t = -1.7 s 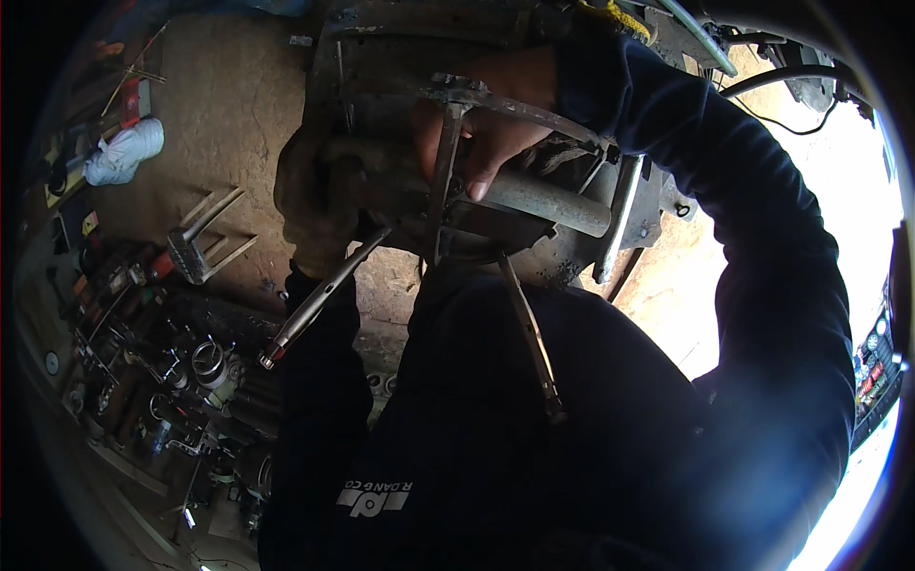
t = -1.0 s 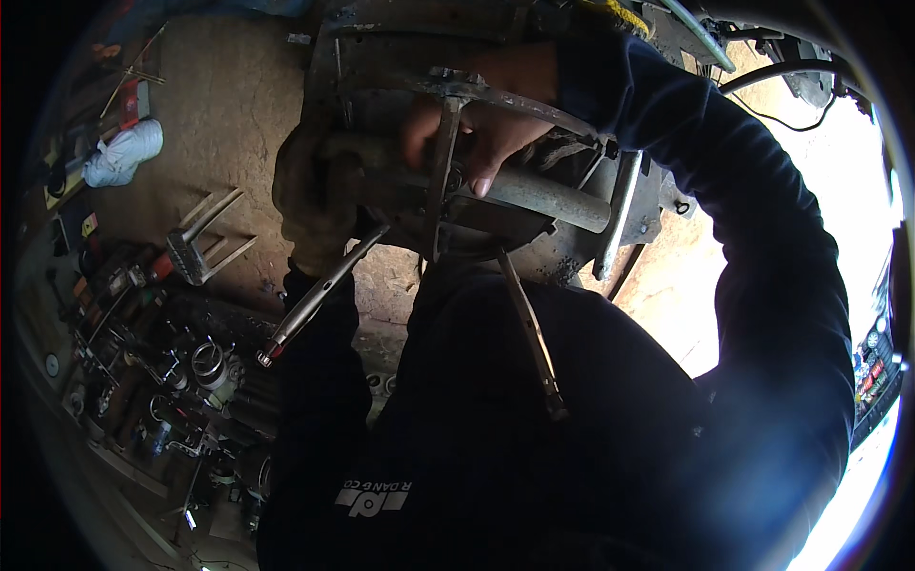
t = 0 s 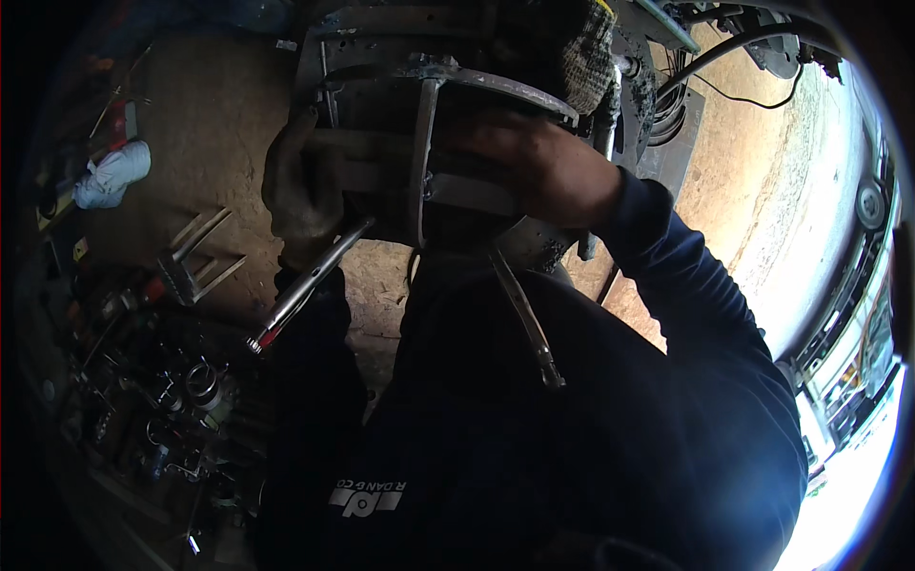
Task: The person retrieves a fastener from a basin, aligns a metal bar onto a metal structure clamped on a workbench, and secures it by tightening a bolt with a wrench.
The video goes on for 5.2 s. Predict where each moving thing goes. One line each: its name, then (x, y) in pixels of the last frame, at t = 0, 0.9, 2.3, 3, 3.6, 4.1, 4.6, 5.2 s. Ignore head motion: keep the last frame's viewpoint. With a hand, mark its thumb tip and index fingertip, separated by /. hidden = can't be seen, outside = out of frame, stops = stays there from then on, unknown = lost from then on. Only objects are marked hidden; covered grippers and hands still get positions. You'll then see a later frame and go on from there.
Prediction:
right hand: (491, 178)/(449, 131) (445, 176)/(413, 155) (448, 169)/(418, 154) (451, 171)/(422, 147) (456, 178)/(428, 154) (448, 168)/(421, 147) (452, 165)/(424, 138) (453, 173)/(420, 153)

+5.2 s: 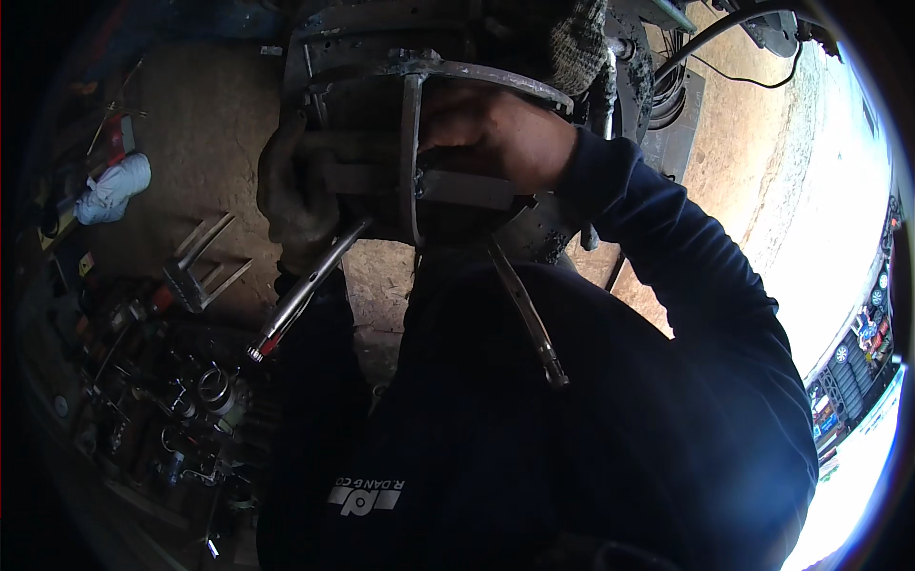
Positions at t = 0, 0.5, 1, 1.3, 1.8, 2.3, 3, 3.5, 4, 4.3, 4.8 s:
right hand: (450, 168)/(415, 150) (454, 166)/(422, 148) (443, 168)/(414, 149) (444, 153)/(417, 128) (443, 172)/(409, 134) (444, 170)/(413, 144) (438, 169)/(409, 147) (465, 172)/(411, 156) (455, 173)/(416, 152) (463, 164)/(419, 149) (460, 152)/(430, 139)

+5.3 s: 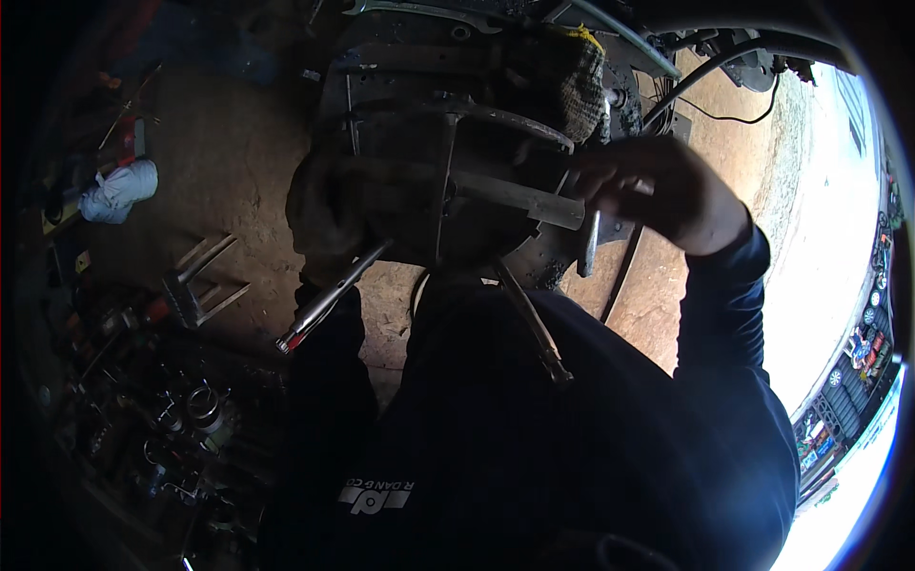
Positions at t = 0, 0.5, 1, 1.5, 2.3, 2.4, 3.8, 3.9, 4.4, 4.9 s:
silver open-end wrench: (422, 10) (422, 10) (424, 5) (479, 44) (610, 187) (590, 176) (661, 180) (667, 165) (478, 69) (417, 87)
left hand: (350, 175)/(334, 146) (371, 161)/(344, 145) (368, 163)/(347, 149) (365, 164)/(347, 144) (340, 167)/(327, 136) (337, 170)/(325, 140) (350, 170)/(330, 139) stops
right hand: (588, 183)/(557, 152) (499, 22)/(506, 14) (487, 22)/(493, 11) outside (689, 151)/(653, 154) (665, 131)/(632, 139) (760, 174)/(730, 163) (775, 171)/(747, 159) outside outside/(406, 21)

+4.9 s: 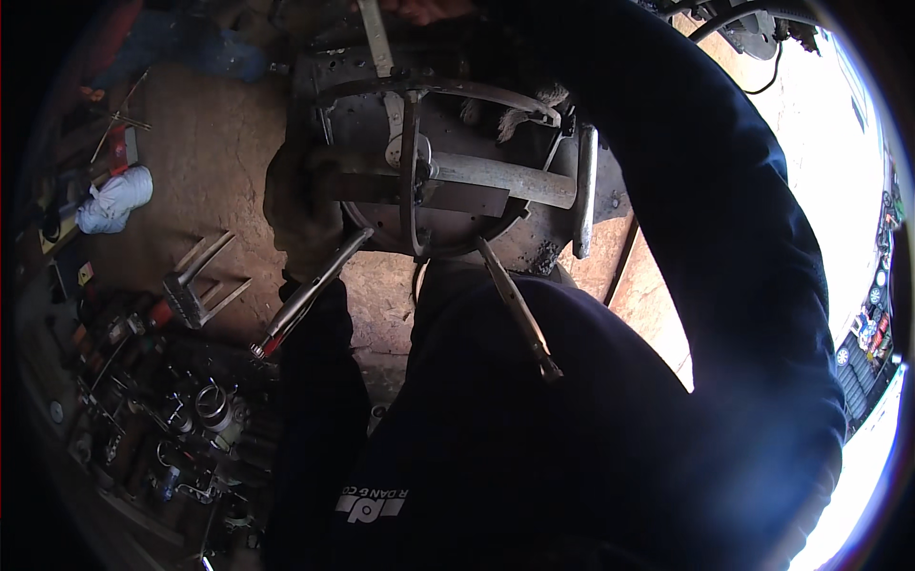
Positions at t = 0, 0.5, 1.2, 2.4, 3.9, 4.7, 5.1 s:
silver open-end wrench: (385, 69) (378, 70) (498, 80) (489, 62) (457, 72) (421, 68) (459, 76)
right hand: outside/(371, 2) outside/(348, 5) (584, 34)/(563, 29) outside outside/(468, 8) outside/(411, 7) outside/(462, 10)

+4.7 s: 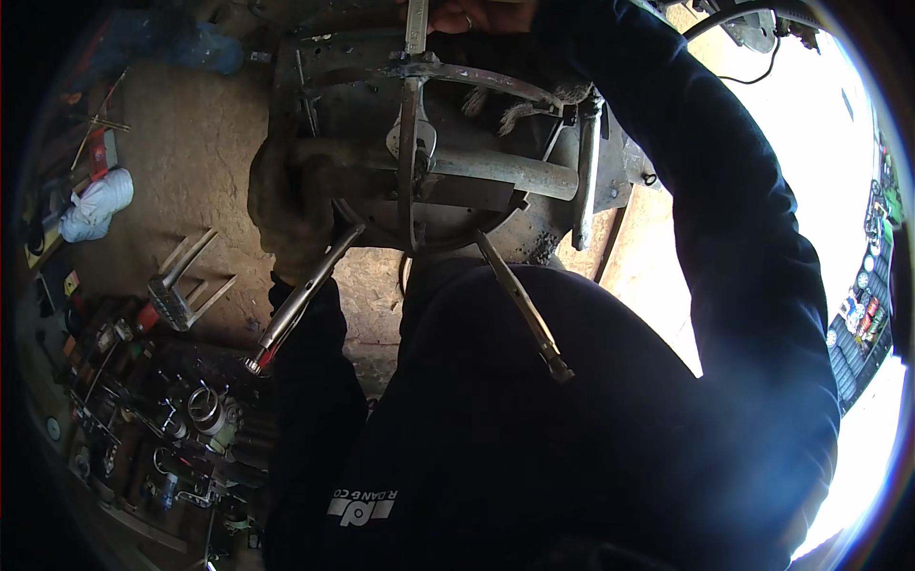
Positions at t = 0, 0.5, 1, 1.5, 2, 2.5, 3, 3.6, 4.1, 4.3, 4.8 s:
silver open-end wrench: (415, 54) (455, 62) (456, 56) (486, 72) (507, 35) (432, 50) (389, 58) (380, 64) (417, 43) (421, 39) (438, 36)
small dark bolt: (420, 160) (425, 162) (425, 158) (415, 153) (423, 153) (415, 161) (436, 156) (425, 161) (429, 155) (432, 149) (434, 140)
left hand: (323, 160)/(295, 120) (319, 160)/(293, 124) (325, 152)/(304, 111) (334, 157)/(293, 122) (345, 148)/(306, 109) (340, 166)/(295, 113) (352, 152)/(299, 116) (344, 165)/(295, 129) (353, 159)/(301, 129) (344, 142)/(302, 123) (363, 159)/(302, 122)
right hand: outside outside outside (547, 9)/(550, 4) outside outside outside (317, 2)/outside outside outside outside

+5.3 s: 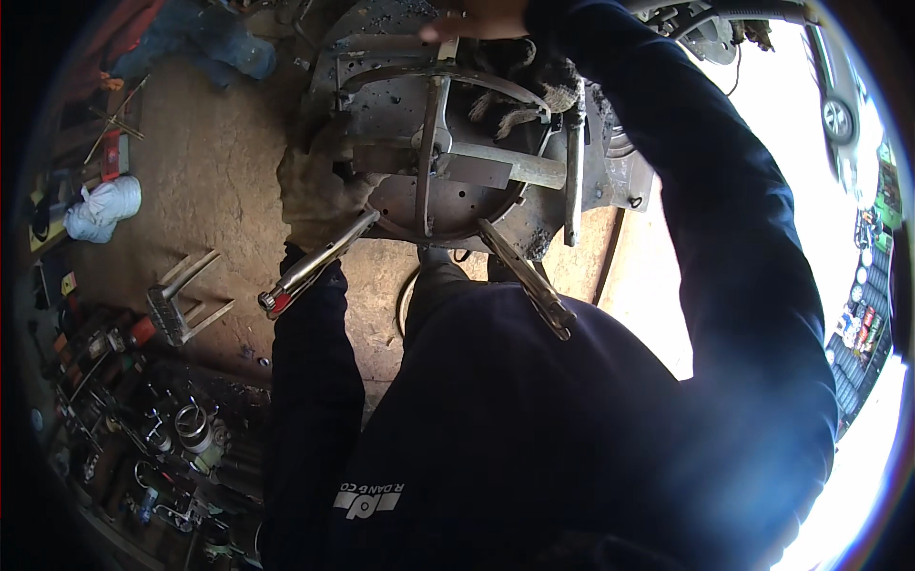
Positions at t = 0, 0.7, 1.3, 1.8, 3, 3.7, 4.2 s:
silver open-end wrench: (446, 64) (463, 64) (473, 70) (444, 21) (529, 194) (531, 186) (549, 192)
left hand: (398, 156)/(352, 111) (399, 150)/(353, 116) (400, 150)/(350, 115) (389, 146)/(362, 115) (340, 148)/(340, 116) stops
right hand: (436, 40)/(451, 6) (474, 75)/(479, 16) (482, 75)/(495, 22) (499, 1)/outside (578, 191)/(570, 146) (580, 198)/(572, 153) (590, 186)/(585, 145)

